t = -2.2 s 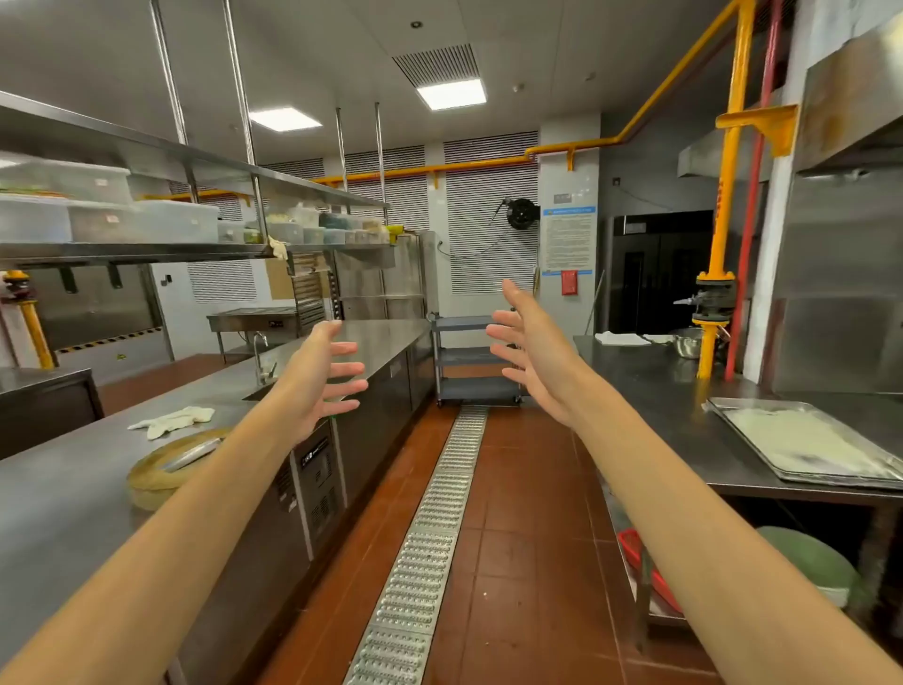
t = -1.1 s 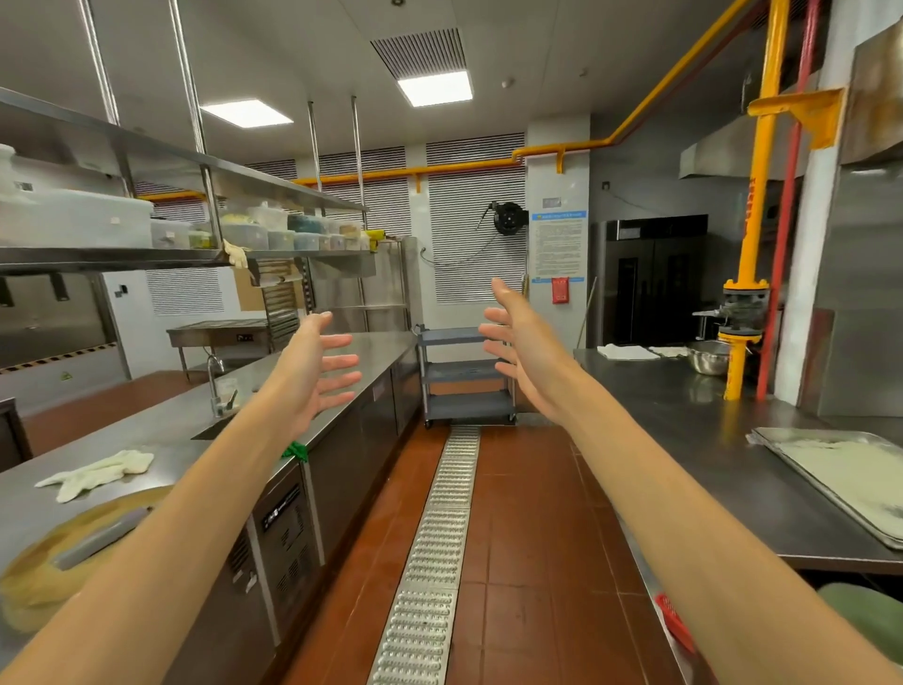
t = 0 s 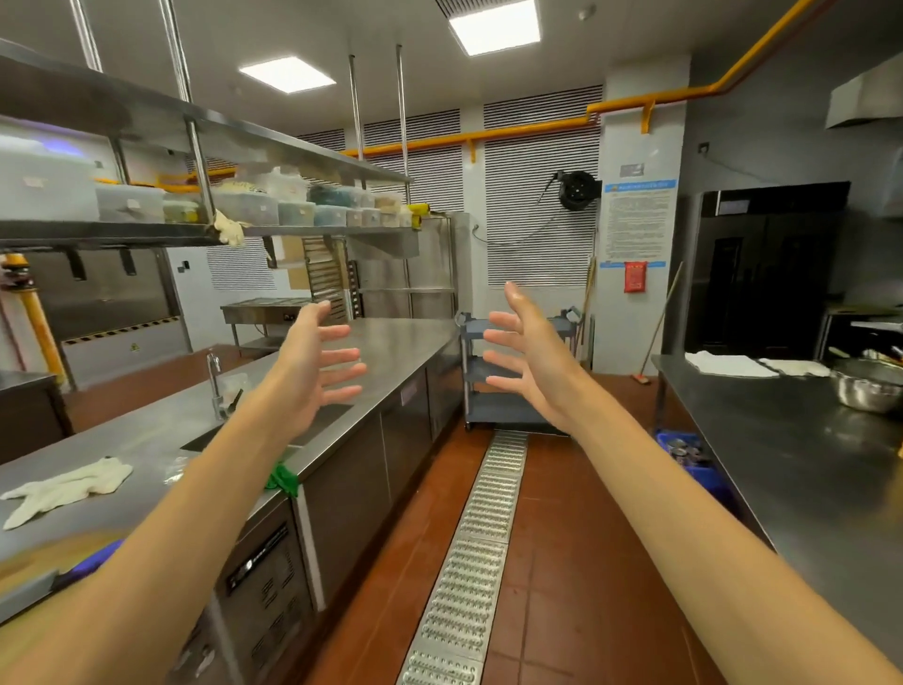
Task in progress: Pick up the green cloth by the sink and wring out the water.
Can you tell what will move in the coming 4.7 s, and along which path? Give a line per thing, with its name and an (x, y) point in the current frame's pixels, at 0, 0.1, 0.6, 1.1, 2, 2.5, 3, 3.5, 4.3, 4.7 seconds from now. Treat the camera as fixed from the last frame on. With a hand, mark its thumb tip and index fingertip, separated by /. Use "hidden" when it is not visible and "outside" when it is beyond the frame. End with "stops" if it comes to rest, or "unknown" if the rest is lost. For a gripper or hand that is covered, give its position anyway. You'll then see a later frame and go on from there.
green cloth: (282, 480) (282, 480) (282, 480) (282, 480) (282, 480) (282, 480) (282, 480) (282, 480) (262, 477) (260, 494)
left hand: (326, 306)/(358, 332) (334, 303)/(367, 328) (338, 305)/(364, 320) (331, 308)/(353, 323) (303, 321)/(314, 329) (242, 339)/(249, 344) (200, 377)/(212, 382) (222, 405)/(232, 409) (252, 440)/(249, 451) (263, 468)/(245, 475)
right hand: (506, 288)/(486, 314) (503, 294)/(484, 317) (459, 293)/(446, 303) (428, 293)/(413, 305) (382, 300)/(365, 308) (316, 310)/(304, 320) (274, 333)/(262, 347) (264, 366)/(253, 385) (261, 415)/(254, 428) (260, 436)/(260, 456)

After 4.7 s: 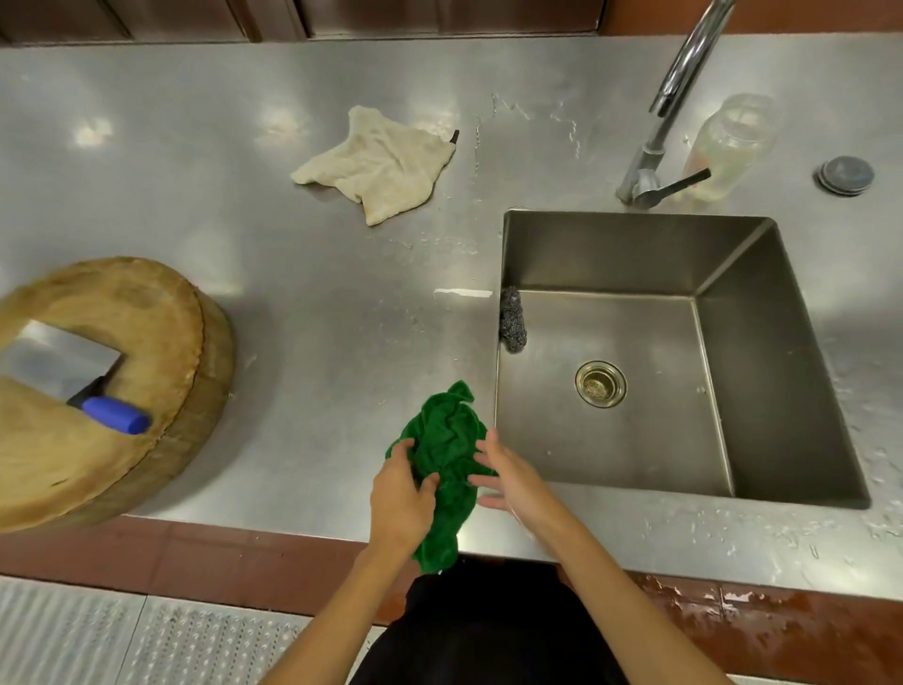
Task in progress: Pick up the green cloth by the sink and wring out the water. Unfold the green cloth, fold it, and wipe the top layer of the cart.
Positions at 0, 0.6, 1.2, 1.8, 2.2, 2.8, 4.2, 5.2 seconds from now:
green cloth: (444, 459) (496, 432) (577, 378) (692, 262) (701, 254) (689, 280) (756, 257) outside
left hand: (437, 476)/(416, 443) (479, 408)/(497, 395) (615, 336)/(599, 331) (724, 245)/(724, 257) (747, 245)/(740, 249) (728, 244)/(709, 212) (870, 200)/(817, 220) outside
right hand: (484, 431)/(473, 437) (456, 482)/(495, 402) (560, 388)/(579, 359) (765, 228)/(743, 269) (776, 237)/(780, 271) (770, 227)/(736, 254) (897, 206)/(839, 225) unknown

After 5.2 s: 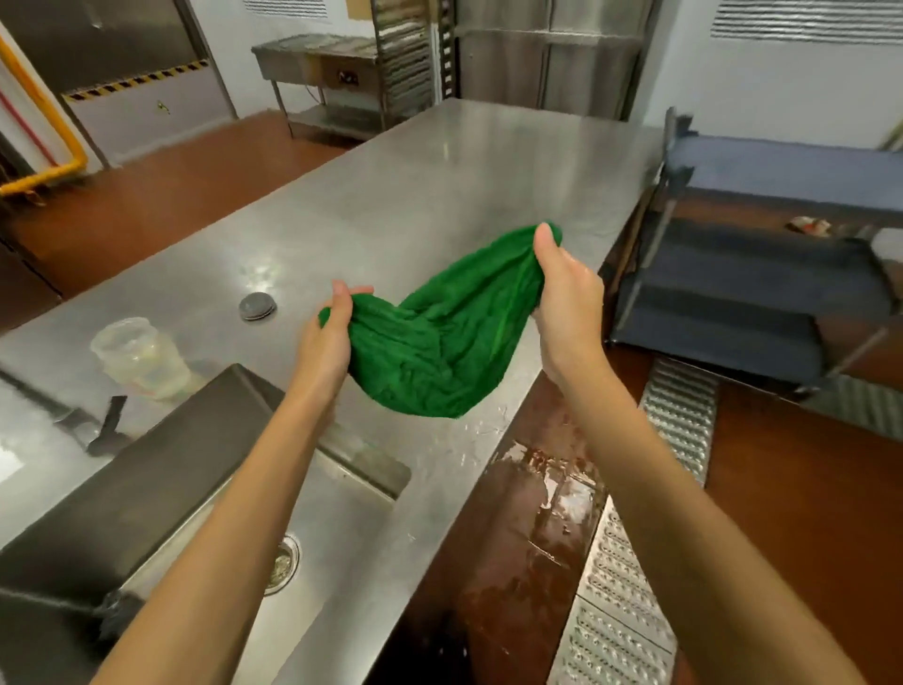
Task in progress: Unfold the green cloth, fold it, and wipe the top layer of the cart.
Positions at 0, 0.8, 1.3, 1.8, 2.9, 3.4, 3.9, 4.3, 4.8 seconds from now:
green cloth: (444, 339) (680, 247) (731, 234) (773, 253) (860, 192) (827, 140) (795, 119) (783, 93) (779, 54)
left hand: (341, 278)/(379, 291) (664, 314)/(642, 277) (732, 253)/(737, 237) (826, 197)/(814, 219) (830, 132)/(830, 120) (789, 117)/(791, 110) (748, 91)/(747, 86) (737, 67)/(737, 60) (736, 22)/(739, 21)
right hand: (536, 233)/(514, 272) (776, 98)/(730, 123) (813, 140)/(805, 150) (818, 225)/(800, 252) outside (894, 140)/(893, 142) (862, 88)/(869, 88) (839, 66)/(852, 65) (828, 22)/(838, 22)

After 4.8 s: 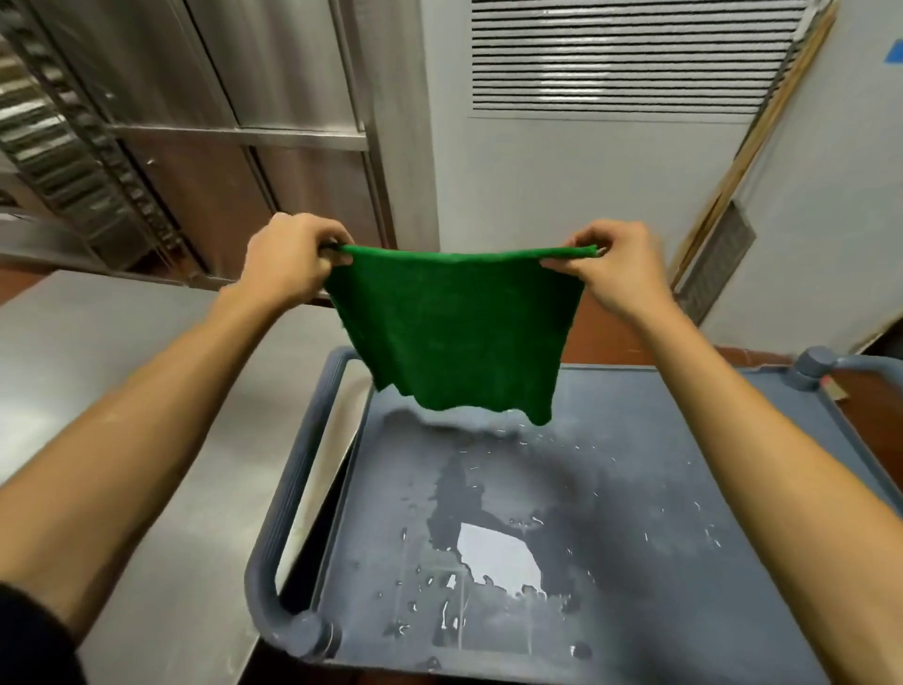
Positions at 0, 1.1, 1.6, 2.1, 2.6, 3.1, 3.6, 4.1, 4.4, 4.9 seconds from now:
green cloth: (459, 332) (466, 411) (461, 431) (456, 468) (446, 516) (442, 575) (449, 668) outside outside outside
left hand: (340, 255)/(351, 248) (384, 467)/(398, 456) (374, 498)/(387, 489) (364, 539)/(378, 531) (343, 577)/(357, 569) (327, 648)/(341, 637) outside outside outside (295, 662)/(316, 638)
right hand: (542, 259)/(566, 259) (538, 474)/(532, 468) (539, 512)/(536, 504) (541, 559)/(540, 551) (543, 620)/(544, 608) (550, 678)/(552, 666) outside outside outside (624, 666)/(614, 672)

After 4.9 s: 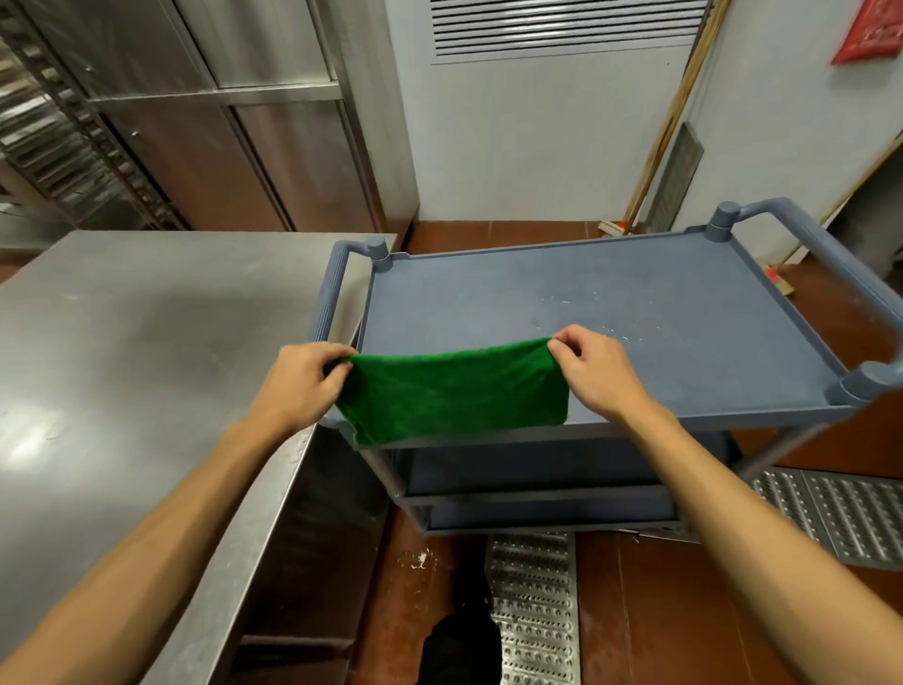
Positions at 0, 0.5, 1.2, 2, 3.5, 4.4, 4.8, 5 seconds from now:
green cloth: (454, 393) (441, 323) (445, 347) (449, 358) (468, 355) (551, 236) (551, 240) (550, 259)
left hand: (346, 362)/(357, 358) (352, 266)/(368, 262) (388, 380)/(390, 371) (400, 387)/(402, 383) (411, 324)/(403, 337) (492, 231)/(491, 228) (501, 259)/(498, 254) (508, 288)/(512, 265)
right hand: (555, 341)/(551, 353) (520, 246)/(520, 256) (519, 372)/(512, 361) (513, 378)/(499, 369) (539, 331)/(527, 336) (596, 212)/(597, 224) (597, 242)/(601, 242) (587, 277)/(579, 250)

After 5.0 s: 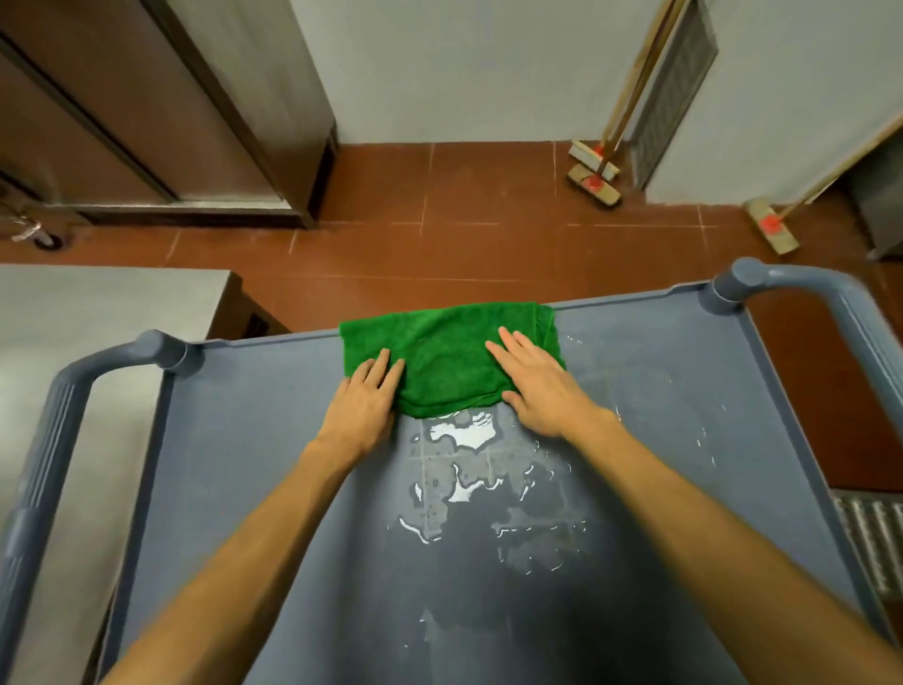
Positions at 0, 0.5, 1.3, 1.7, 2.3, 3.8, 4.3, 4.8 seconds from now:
green cloth: (449, 354) (451, 377) (449, 548) (450, 628) outside (437, 644) outside outside
left hand: (381, 409)/(390, 360) (369, 433)/(393, 386) (363, 599)/(381, 545) (350, 681)/(379, 622) outside outside/(377, 648) outside outside
right hand: (505, 393)/(493, 340) (535, 415)/(494, 373) (525, 594)/(500, 553) outside/(505, 636) outside (475, 647)/(486, 601) outside outside/(510, 683)

